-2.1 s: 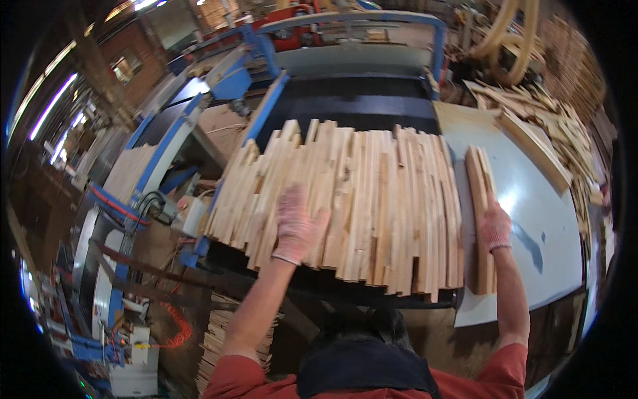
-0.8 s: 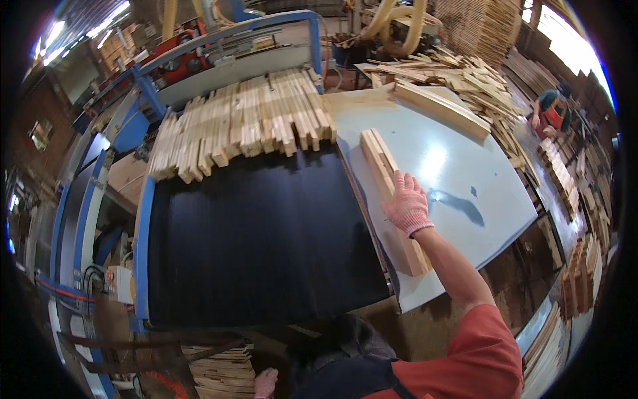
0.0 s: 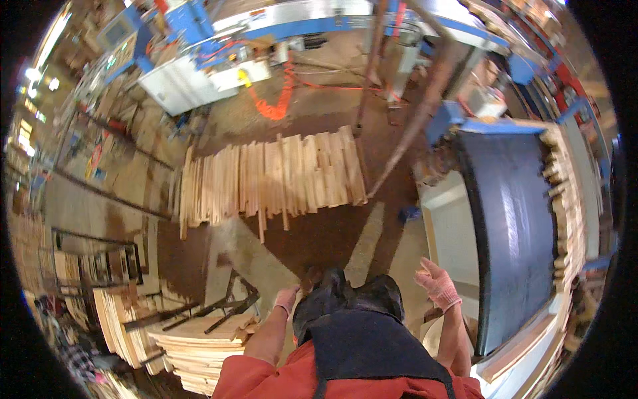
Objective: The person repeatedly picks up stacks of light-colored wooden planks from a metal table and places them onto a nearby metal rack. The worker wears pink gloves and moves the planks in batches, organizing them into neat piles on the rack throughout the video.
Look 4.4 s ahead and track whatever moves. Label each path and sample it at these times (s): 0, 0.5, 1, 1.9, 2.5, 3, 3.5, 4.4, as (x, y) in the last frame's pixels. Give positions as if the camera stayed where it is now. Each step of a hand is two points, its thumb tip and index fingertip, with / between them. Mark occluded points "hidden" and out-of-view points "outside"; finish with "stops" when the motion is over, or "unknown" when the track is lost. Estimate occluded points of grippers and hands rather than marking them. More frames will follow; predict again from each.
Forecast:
batch of light wooden planks: (234, 183) (234, 183) (234, 183) (234, 183) (234, 183) (234, 183) (234, 183) (221, 196)
left hand: (298, 285)/(297, 290) (258, 280)/(259, 283) (220, 282)/(228, 286) (175, 224)/(177, 227) (196, 199)/(186, 198) (183, 203)/(183, 203) (182, 199)/(185, 202) (185, 195)/(191, 201)
right hand: (419, 276)/(423, 260) (380, 267)/(381, 271) (302, 205)/(304, 203) (219, 217)/(225, 220) (195, 222)/(201, 227) (197, 221)/(200, 227) (224, 226)/(226, 226) (235, 230)/(241, 231)

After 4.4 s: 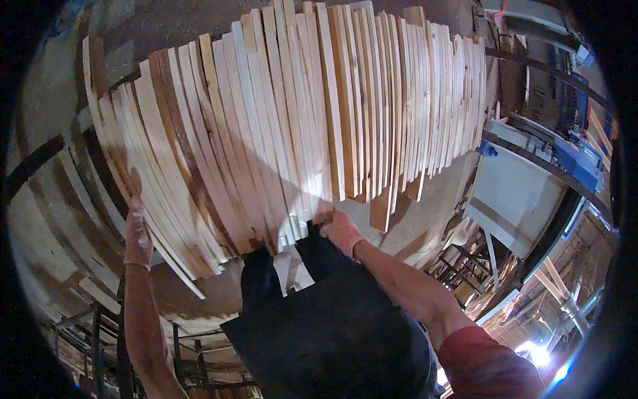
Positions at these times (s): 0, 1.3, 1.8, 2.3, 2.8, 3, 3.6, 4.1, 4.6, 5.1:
long wooden plank: (120, 180) (113, 172) (55, 282) hidden hidden hidden (603, 269) (594, 243) (583, 207) (580, 185)
batch of light wooden planks: (229, 150) (215, 152) (184, 170) outside hidden (564, 321) (545, 290) (559, 261) (554, 223) (553, 203)
left hand: (130, 205)/(142, 193) (133, 206)/(140, 203) (91, 281)/(89, 263) unknown
right hand: (318, 228)/(321, 218) (297, 134)/(287, 129) (332, 192)/(314, 165) (507, 392)/(533, 334) unknown

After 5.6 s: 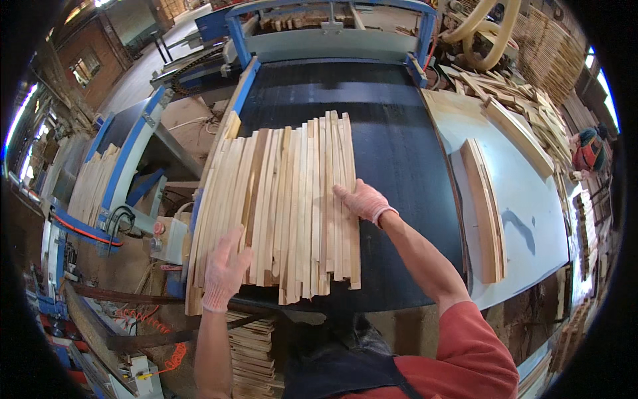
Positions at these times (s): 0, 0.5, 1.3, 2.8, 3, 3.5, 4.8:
batch of light wooden planks: (279, 204) (305, 197) (275, 205) stops
left hand: (253, 249)/(243, 227) (323, 336)/(333, 325) outside outside (230, 393)/(239, 389) (233, 391)/(236, 387) outside
right hand: (342, 187)/(355, 189) (369, 200)/(380, 190) (326, 338)/(328, 334) (278, 374)/(283, 368) (284, 363)/(287, 357) (284, 373)/(285, 367) (216, 370)/(220, 360)

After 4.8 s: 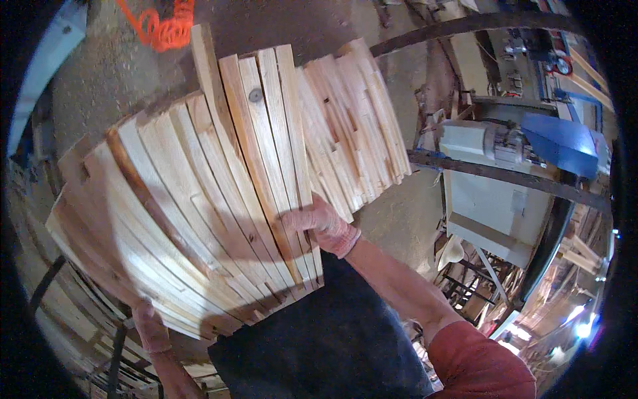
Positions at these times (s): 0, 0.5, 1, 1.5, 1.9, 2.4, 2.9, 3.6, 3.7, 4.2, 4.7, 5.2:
batch of light wooden planks: (199, 204) (198, 242) hidden hidden hidden (562, 289) (551, 270) (548, 262) (551, 264) (552, 261) (548, 257) (551, 255)
few narrow wooden planks: hidden hidden hidden hidden hidden (547, 311) (540, 292) (541, 283) stops
left hand: (143, 303)/(145, 290) outside/(117, 369) unknown
right hand: (284, 223)/(278, 186) (499, 340)/(483, 235) unknown

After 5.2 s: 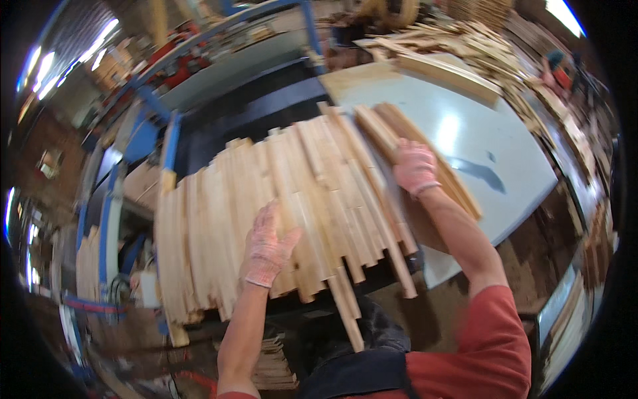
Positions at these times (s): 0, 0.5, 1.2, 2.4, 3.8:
small bundle of wooden planks: (437, 160) (437, 160) (437, 160) (428, 170) (431, 179)
few narrow wooden planks: (404, 170) (411, 160) (421, 177) (411, 181) (411, 183)
left hand: (293, 233)/(269, 205) (154, 281)/(134, 274) (199, 332)/(205, 319) (312, 343)/(322, 337) (417, 226)/(403, 190)
right hand: (400, 161)/(402, 145) (372, 165)/(377, 173) (398, 190)/(394, 192) (433, 205)/(459, 173) (434, 188)/(439, 195)

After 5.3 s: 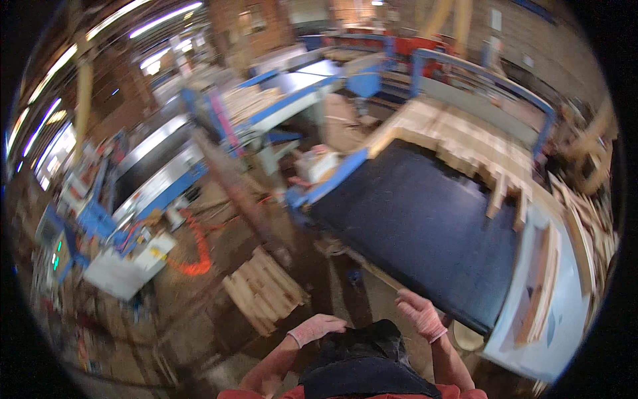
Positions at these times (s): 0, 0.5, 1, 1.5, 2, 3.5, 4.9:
stack of short wooden planks: (264, 290) (264, 290) (264, 290) (264, 290) (272, 297) (212, 284) (378, 310)
left hand: (340, 326)/(343, 326) outside (259, 378)/(267, 380) (252, 352)/(258, 356) (244, 310)/(247, 313) (193, 330)/(189, 328) (289, 335)/(293, 298)
right hand: (402, 306)/(401, 294) (340, 341)/(348, 333) (343, 324)/(345, 325) (282, 292)/(289, 291) (286, 267)/(294, 268) (237, 255)/(241, 261) (452, 368)/(436, 367)

